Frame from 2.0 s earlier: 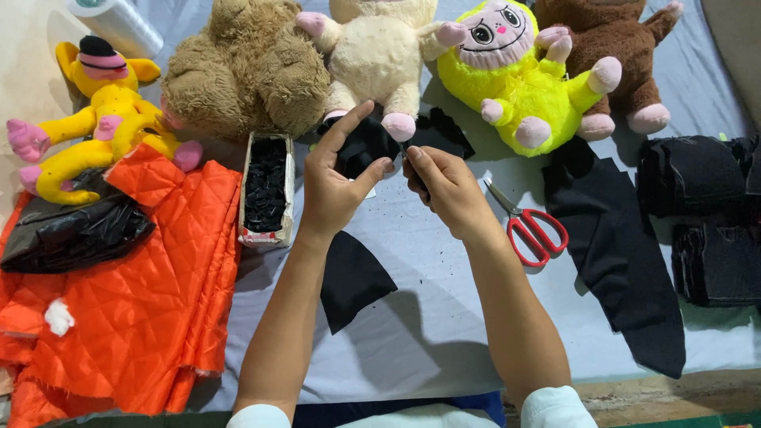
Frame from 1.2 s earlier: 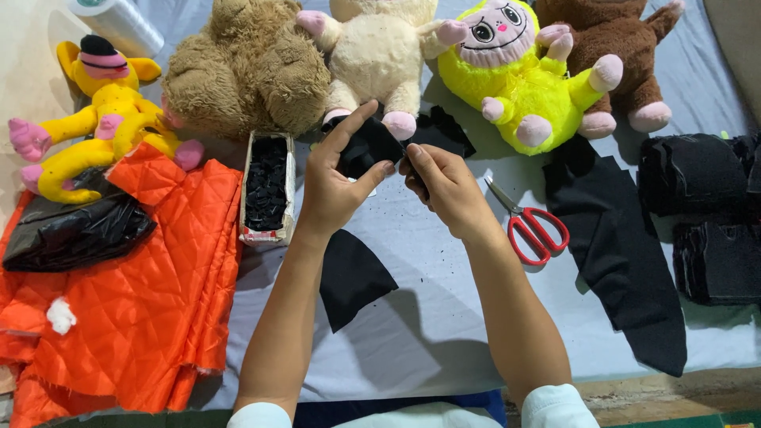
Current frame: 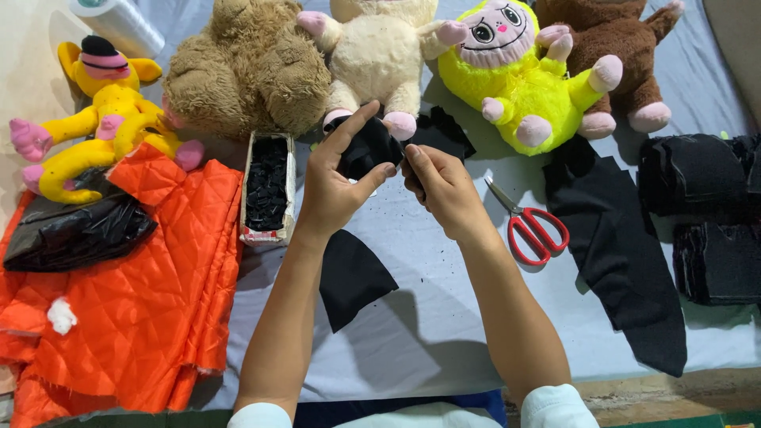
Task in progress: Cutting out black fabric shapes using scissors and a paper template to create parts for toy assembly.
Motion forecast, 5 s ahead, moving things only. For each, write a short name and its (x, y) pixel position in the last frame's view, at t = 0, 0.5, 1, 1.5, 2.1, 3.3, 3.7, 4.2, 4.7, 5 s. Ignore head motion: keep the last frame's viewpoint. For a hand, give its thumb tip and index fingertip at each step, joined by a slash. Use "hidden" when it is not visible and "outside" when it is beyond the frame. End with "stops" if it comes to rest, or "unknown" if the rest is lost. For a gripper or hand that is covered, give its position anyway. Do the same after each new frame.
black vest-shaped fabric cutout: (370, 146) (371, 148) (368, 148) (370, 149) (372, 149) (471, 132) (481, 133) (481, 132) (462, 138) (400, 163)
black thread snips: (411, 174) (411, 176) (409, 176) (409, 176) (412, 174) (523, 116) (528, 113) (524, 112) (496, 125) (447, 150)
left hand: (395, 162)/(373, 100) (393, 165)/(374, 99) (393, 164)/(370, 98) (397, 171)/(377, 103) (396, 168)/(374, 100) (373, 156)/(375, 139) (380, 159)/(386, 152) (335, 142)/(336, 141) (361, 150)/(365, 159) (378, 147)/(415, 148)
right hand: (414, 143)/(400, 175) (411, 143)/(399, 175) (409, 146)/(395, 176) (410, 145)/(397, 177) (413, 145)/(402, 175) (487, 122)/(497, 121) (493, 121)/(504, 125) (491, 121)/(501, 127) (461, 131)/(474, 132) (423, 170)/(426, 167)

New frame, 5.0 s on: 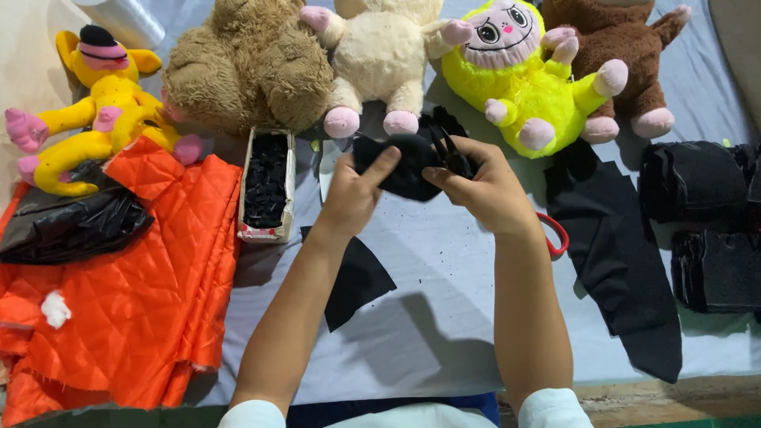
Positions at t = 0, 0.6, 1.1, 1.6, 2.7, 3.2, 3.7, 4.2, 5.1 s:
black vest-shaped fabric cutout: (402, 164) (402, 181) (414, 168) (434, 151) (368, 151) (323, 138) (323, 140) (323, 142) (318, 146)
black thread snips: (451, 152) (449, 142) (477, 133) (483, 132) (429, 154) (396, 171) stops
left hand: (380, 147)/(418, 149) (391, 163)/(407, 138) (328, 129)/(407, 137) (368, 147)/(386, 138) (386, 152)/(349, 105) (356, 138)/(282, 92) (366, 143)/(275, 93) (367, 142)/(274, 98) (365, 140)/(261, 101)
right hand: (425, 171)/(429, 169) (426, 159)/(422, 151) (448, 148)/(447, 141) (465, 136)/(464, 128) (407, 171)/(409, 167) (404, 147)/(376, 173) (398, 153)/(377, 179) (401, 152)/(384, 182) (406, 151)/(389, 180)

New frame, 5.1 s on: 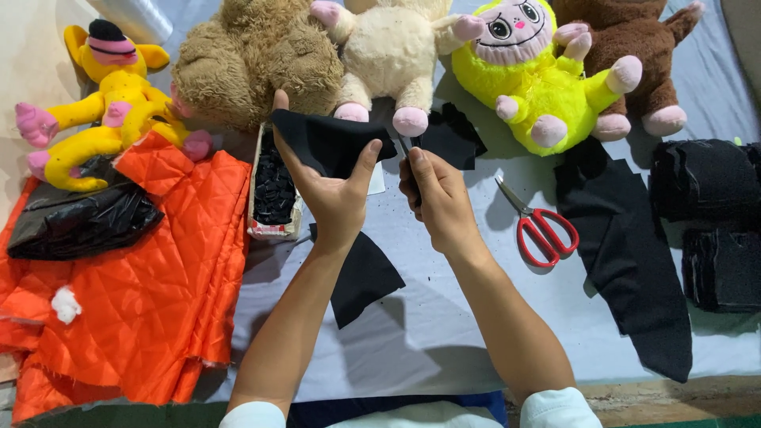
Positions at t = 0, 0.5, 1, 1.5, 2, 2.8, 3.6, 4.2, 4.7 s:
black vest-shaped fabric cutout: (331, 143) (337, 144) (340, 143) (341, 144) (344, 145) (429, 171) (439, 191) (424, 169) (430, 170)
black thread snips: (409, 172) (409, 173) (408, 172) (412, 171) (433, 151) (499, 140) (473, 157) (476, 135) (483, 134)
left hand: (378, 136)/(275, 97) (385, 141)/(286, 100) (386, 142)/(292, 97) (388, 143)/(294, 98) (389, 147)/(300, 100) (357, 131)/(415, 130) (434, 187)/(437, 161) (405, 155)/(410, 146) (404, 155)/(411, 149)
right hand: (419, 148)/(400, 178) (414, 149)/(396, 179) (415, 148)/(397, 178) (418, 147)/(396, 177) (410, 148)/(403, 148) (462, 138)/(458, 125) (430, 176)/(438, 177) (448, 160)/(454, 159) (452, 155)/(457, 155)

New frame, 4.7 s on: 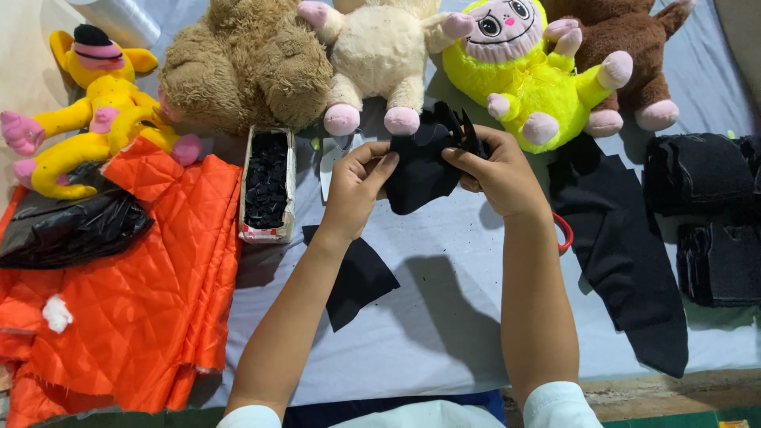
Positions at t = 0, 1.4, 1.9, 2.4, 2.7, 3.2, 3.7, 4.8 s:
black vest-shaped fabric cutout: (422, 170) (447, 146) stops
black thread snips: (468, 136) hidden (499, 225) stops
curved triangular black fabric piece: (358, 279) (355, 286) (431, 248) (416, 217) (400, 230) (397, 277) (404, 252) (408, 241)
left hand: (395, 155)/(402, 149) (377, 269)/(386, 251) (419, 224)/(414, 222) (394, 212)/(388, 172) (386, 210)/(387, 177) (394, 243)/(405, 207) (398, 203)/(402, 188) (340, 161)/(343, 153)
right hand: (443, 155)/(448, 155) (444, 172)/(447, 157) (447, 203)/(445, 180) (431, 193)/(427, 193) (425, 224)/(425, 226) (414, 262)/(411, 265) (422, 234)/(422, 232) (427, 197)/(428, 196)

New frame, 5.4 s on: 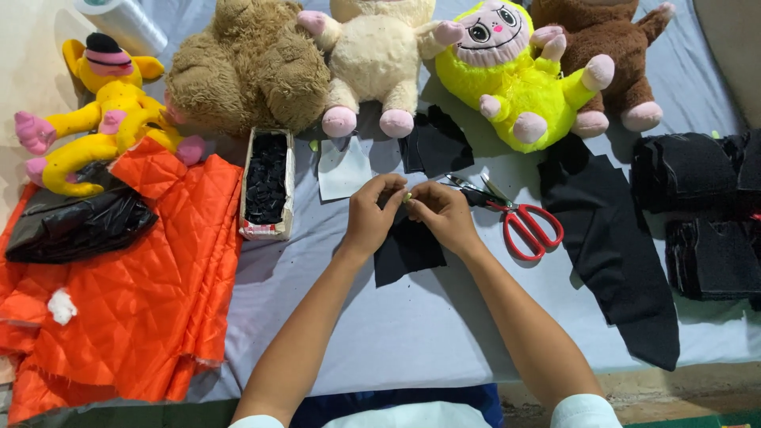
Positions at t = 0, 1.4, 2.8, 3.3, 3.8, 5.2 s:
curved triangular black fabric piece: (407, 247) (407, 247) (401, 232) (393, 235) (391, 219) (390, 213)
white paper template: (344, 169) (394, 184) (439, 180) (410, 206) (393, 216) (387, 215)
small yellow chalk piece: (408, 197) (421, 194) (458, 171) (426, 188) hidden hidden
left hand: (404, 188)/(406, 179) (381, 176)/(384, 168) (381, 186)/(381, 185) (374, 175)/(374, 168) (369, 172)/(372, 161) (367, 170)/(369, 161)
right hand: (408, 201)/(405, 196) (420, 193)/(418, 194) (461, 168)/(459, 170) (428, 188)/(427, 186) (406, 199)/(409, 199) (396, 235)/(395, 231)

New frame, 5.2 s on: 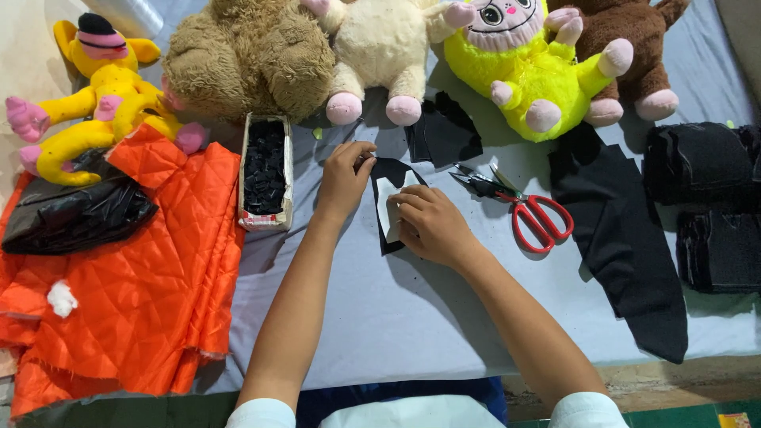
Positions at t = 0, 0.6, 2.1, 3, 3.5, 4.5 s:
white paper template: (394, 204) (415, 209) (414, 202) stops
small yellow chalk piece: hidden (472, 158) (455, 164) (424, 184) (417, 177) (421, 177)
left hand: (372, 158)/(375, 149) (408, 216)/(412, 203) (424, 219)/(423, 195) (421, 208)/(418, 187) stops
right hand: (402, 225)/(400, 221) (474, 157)/(471, 155) (458, 164)/(459, 157) (432, 184)/(426, 179) (425, 175)/(418, 172) (427, 177)/(422, 172)

